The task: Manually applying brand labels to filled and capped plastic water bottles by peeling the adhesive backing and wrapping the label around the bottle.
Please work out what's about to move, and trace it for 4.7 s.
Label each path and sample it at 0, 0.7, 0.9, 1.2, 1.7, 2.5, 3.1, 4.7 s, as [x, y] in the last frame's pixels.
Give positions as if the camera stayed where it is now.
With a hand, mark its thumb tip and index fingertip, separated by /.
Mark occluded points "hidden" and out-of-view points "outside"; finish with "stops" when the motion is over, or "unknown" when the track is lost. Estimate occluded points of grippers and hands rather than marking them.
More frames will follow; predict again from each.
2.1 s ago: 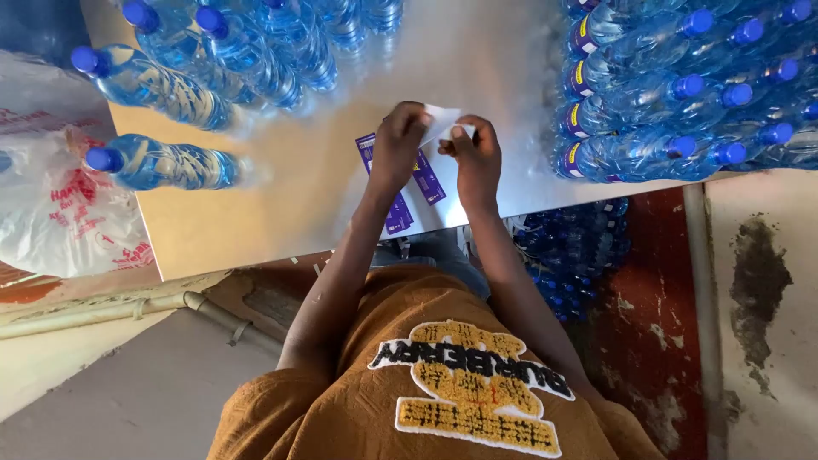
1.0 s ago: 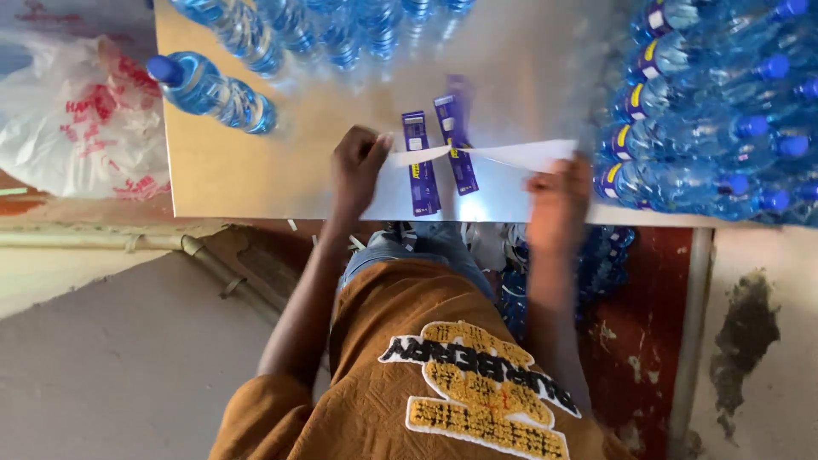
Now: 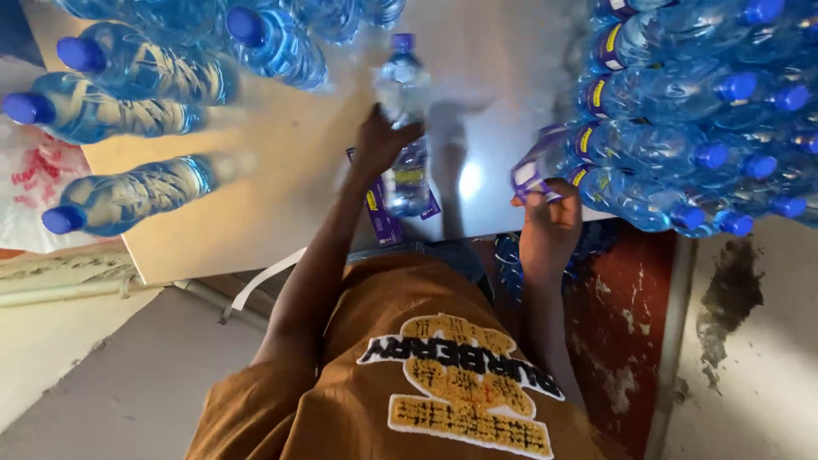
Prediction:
clear water bottle with blue cap: [404, 125] [443, 103] [443, 103] [443, 103] [443, 103] [409, 117] [428, 105] hidden
purple and yellow label: [539, 164] [419, 160] [416, 165] [417, 164] [419, 159] [397, 161] [414, 154] hidden
left hand: [436, 127]/[396, 113] [416, 159]/[405, 146] [414, 164]/[404, 156] [411, 165]/[409, 157] [415, 157]/[411, 148] [393, 186]/[383, 157] [390, 141]/[382, 135] [363, 156]/[353, 154]
right hand: [534, 193]/[543, 186] [460, 174]/[462, 175] [461, 166]/[463, 169] [459, 162]/[456, 172] [459, 153]/[458, 166] [421, 138]/[418, 130] [447, 73]/[416, 81] outside

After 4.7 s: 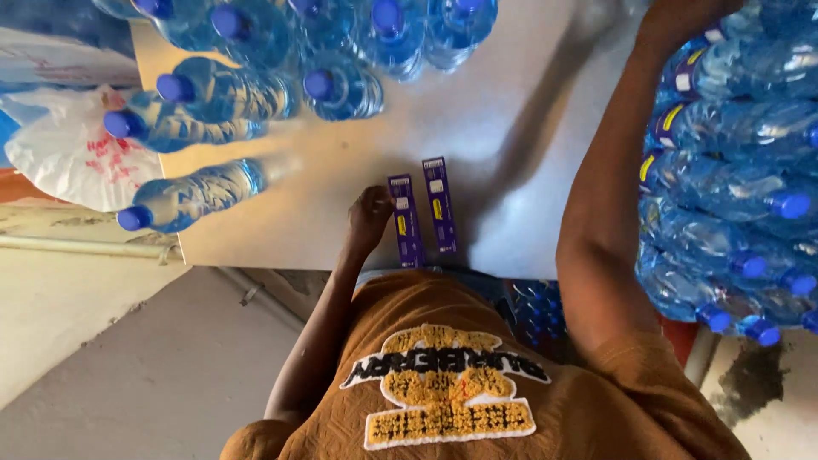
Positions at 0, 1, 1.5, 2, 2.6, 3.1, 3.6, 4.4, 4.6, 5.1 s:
clear water bottle with blue cap: [340, 89] [340, 89] [340, 89] [340, 89] [340, 89] [340, 89] [340, 89] [439, 129] [463, 139] [484, 175]
purple and yellow label: [440, 204] [419, 238] [443, 233] [446, 261] [431, 242] [432, 262] [511, 284] [488, 280] [528, 274] [478, 214]
white backing strip: hidden hidden hidden hidden [480, 276] [435, 336] hidden hidden hidden hidden
left hand: [397, 194]/[388, 188] [426, 196]/[435, 191] [454, 226]/[446, 208] [447, 268]/[450, 263] [398, 258]/[398, 260] [417, 256]/[418, 251] [427, 249]/[428, 254] unknown
right hand: outside [440, 207]/[442, 210] [474, 232]/[476, 219] [471, 260]/[466, 257] [495, 289]/[507, 276] [456, 308]/[459, 277] [548, 323]/[558, 303] [515, 315]/[524, 310] [535, 307]/[556, 295] [531, 239]/[527, 229]

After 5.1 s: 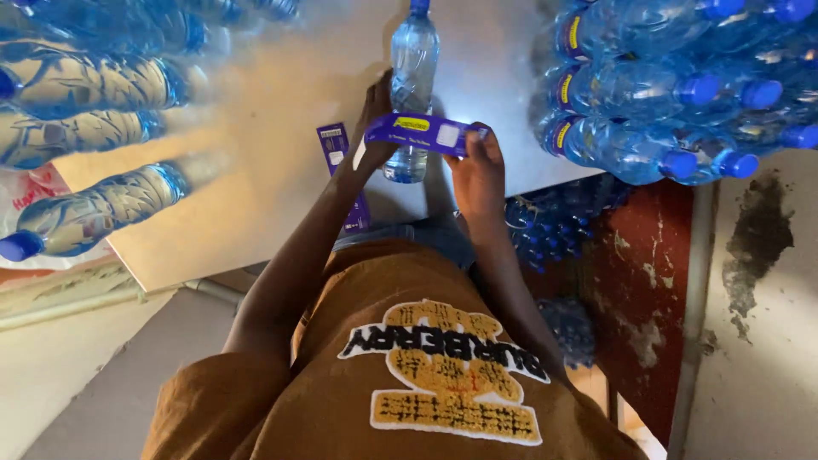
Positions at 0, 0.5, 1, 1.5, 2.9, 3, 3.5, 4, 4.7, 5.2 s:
clear water bottle with blue cap: [412, 89] [406, 81] [406, 81] [390, 98] [459, 42] outside outside hidden hidden hidden
purple and yellow label: [415, 132] [394, 136] [391, 134] [386, 145] [411, 104] [443, 45] outside hidden hidden hidden
purple and yellow label: [343, 172] [343, 172] [343, 172] [343, 172] [343, 172] [343, 172] [343, 172] [343, 172] [345, 166] [375, 167]
left hand: [431, 125]/[400, 75] [386, 121]/[382, 112] [387, 114]/[380, 117] [373, 139]/[378, 137] [372, 108]/[386, 90] [359, 117]/[356, 95] [324, 143]/[303, 135] [336, 169]/[314, 149] [341, 136]/[342, 115] [363, 174]/[365, 164]
right hand: [473, 136]/[469, 129] [437, 137]/[437, 140] [433, 129]/[434, 135] [421, 117]/[407, 113] [471, 38]/[465, 6] outside outside [340, 131]/[339, 97] [359, 138]/[347, 130] [386, 162]/[379, 158]

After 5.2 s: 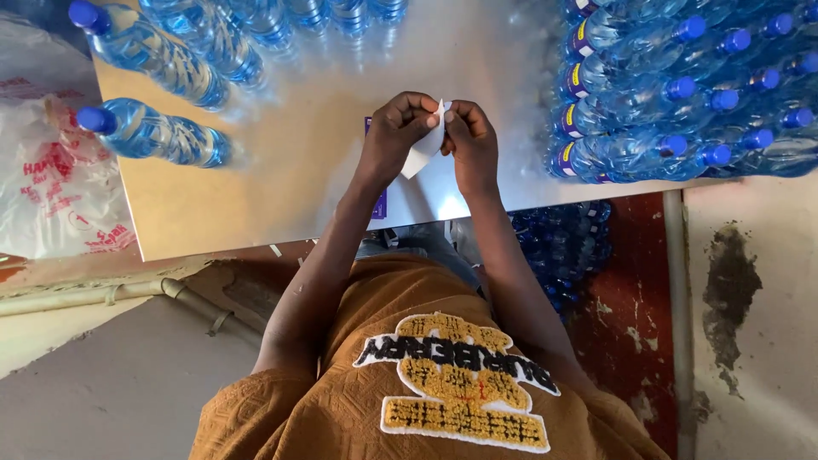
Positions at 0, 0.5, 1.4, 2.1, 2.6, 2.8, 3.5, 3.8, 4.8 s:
clear water bottle with blue cap: [156, 134] [156, 134] [156, 134] [170, 138] [428, 142] [436, 142] [431, 124] [431, 124] [410, 140]
purple and yellow label: [426, 141] [431, 115] [410, 169] [522, 82] [534, 95] [491, 92] [418, 167] [418, 168] [405, 174]
left hand: [434, 115]/[435, 110] [409, 114]/[408, 120] [423, 161]/[411, 152] [213, 139]/[147, 126] [459, 145]/[426, 146] [454, 157]/[420, 137] [416, 149]/[409, 160] [413, 150]/[408, 158] [388, 173]/[394, 172]
right hand: [451, 113]/[443, 113] [436, 138]/[448, 127] [425, 165]/[425, 157] [558, 134]/[557, 126] [561, 141]/[583, 137] [532, 138]/[542, 134] [453, 174]/[452, 171] [452, 170]/[457, 165] [435, 152]/[421, 149]

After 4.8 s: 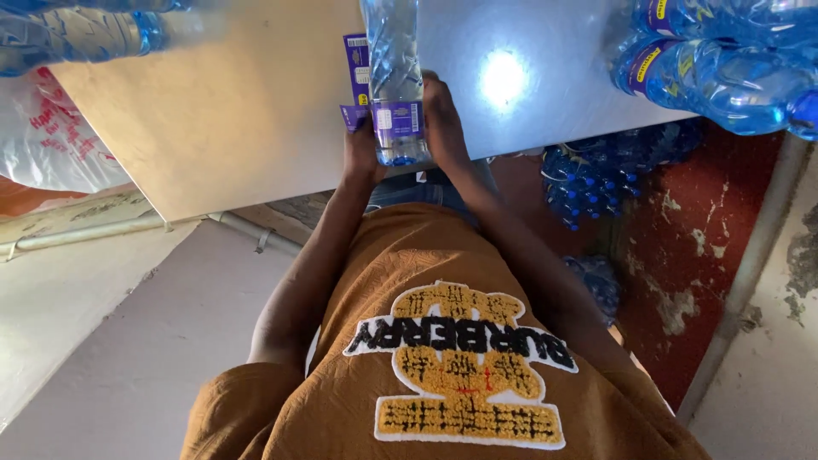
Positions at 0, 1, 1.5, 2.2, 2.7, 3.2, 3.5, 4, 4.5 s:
clear water bottle with blue cap: [396, 70] [455, 73] outside outside hidden hidden hidden hidden hidden
purple and yellow label: [395, 119] [430, 133] [478, 57] hidden hidden hidden hidden hidden hidden
purple and yellow label: [359, 83] [359, 83] [359, 83] [359, 83] [355, 103] [323, 136] [340, 204] [396, 230] [320, 281]
left hand: [377, 111]/[386, 105] [408, 140]/[396, 99] [450, 152]/[425, 80] [362, 107]/[335, 85] [356, 101]/[330, 80] [351, 103]/[375, 78] [378, 126]/[374, 89] [421, 173]/[425, 165] [282, 193]/[288, 163]
right hand: [427, 94]/[415, 76] [515, 34]/[445, 30] outside outside [357, 38]/[352, 30] [378, 121]/[356, 133] [405, 140]/[389, 113] [421, 185]/[420, 178] [467, 206]/[472, 206]

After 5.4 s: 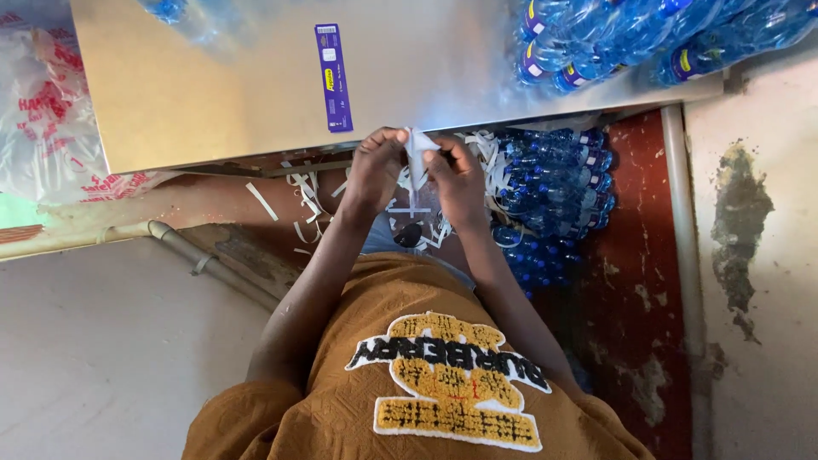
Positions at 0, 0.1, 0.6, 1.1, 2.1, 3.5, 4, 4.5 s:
clear water bottle with blue cap: [164, 10] [164, 10] [164, 10] [164, 10] [198, 54] [208, 50] [208, 50] [193, 67]
purple and yellow label: [418, 156] [443, 147] [570, 37] [506, 50] outside [161, 38] [170, 55] [161, 65]
white backing strip: hidden [409, 144] [415, 125] [454, 128] hidden hidden hidden hidden
left hand: [409, 135]/[411, 137] [401, 129]/[403, 136] [405, 133]/[404, 110] [438, 133]/[447, 124] [214, 59]/[199, 60] [206, 74]/[204, 86] [213, 91]/[217, 106] [211, 113]/[223, 120]
right hand: [429, 151]/[428, 143] [457, 148]/[460, 142] [598, 90]/[596, 85] [572, 98]/[572, 70] [308, 31]/[322, 9] [256, 65]/[267, 79] [249, 75]/[258, 85] [206, 77]/[224, 82]

